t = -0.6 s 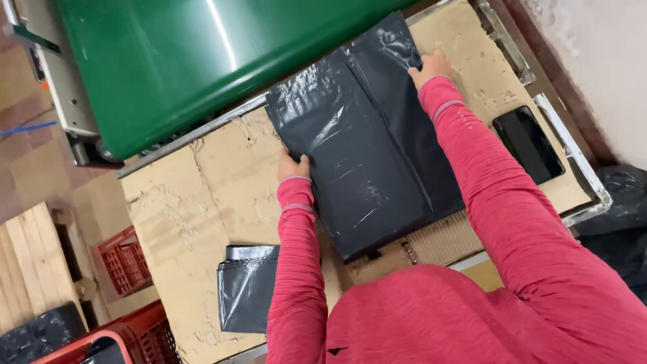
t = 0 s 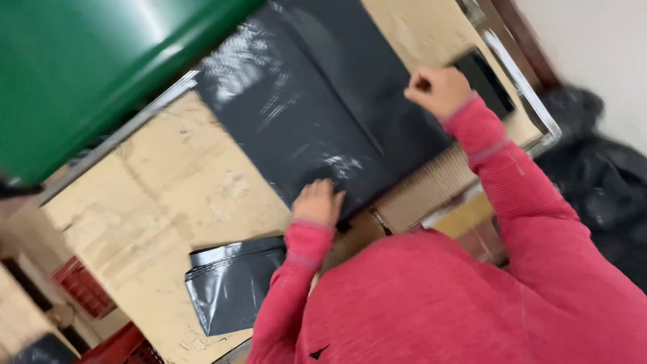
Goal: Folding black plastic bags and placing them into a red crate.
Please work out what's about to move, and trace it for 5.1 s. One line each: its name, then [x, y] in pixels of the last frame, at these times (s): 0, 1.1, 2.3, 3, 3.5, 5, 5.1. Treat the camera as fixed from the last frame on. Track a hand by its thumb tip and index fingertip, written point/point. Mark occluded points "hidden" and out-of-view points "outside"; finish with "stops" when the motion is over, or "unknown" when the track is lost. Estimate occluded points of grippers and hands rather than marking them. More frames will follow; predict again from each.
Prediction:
large black plastic bag bundle: [321, 101] [339, 124] [348, 113] [364, 149] [366, 142] [343, 206] [293, 232]
left hand: [344, 195]/[331, 189] [362, 212]/[366, 218] [379, 133]/[369, 115] [254, 162]/[246, 154] [348, 236]/[330, 224] [303, 254]/[294, 252] [244, 280]/[226, 279]
right hand: [408, 90]/[414, 88] [441, 123]/[458, 123] [374, 31]/[393, 13] [431, 107]/[425, 113] [374, 200]/[355, 172] [376, 180]/[360, 162] [343, 202]/[326, 181]

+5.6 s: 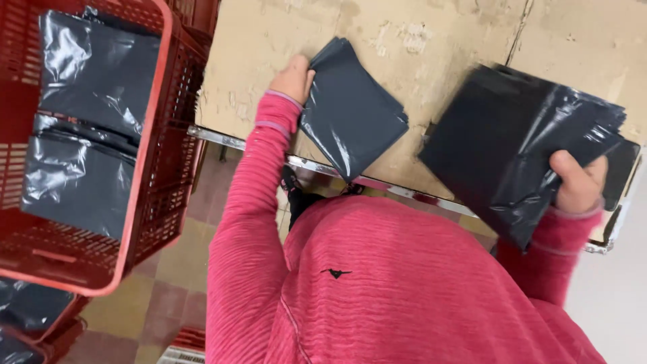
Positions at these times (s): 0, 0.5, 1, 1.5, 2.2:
large black plastic bag bundle: [521, 147] [363, 95] [346, 86] [342, 98] [111, 21]
left hand: [312, 71]/[303, 70] [301, 73]/[294, 82] [344, 89]/[321, 51] [326, 66]/[318, 52] outside
right hand: [553, 152]/[558, 128] [408, 111]/[411, 106] [326, 161]/[321, 137] [365, 89]/[383, 45] [138, 2]/outside

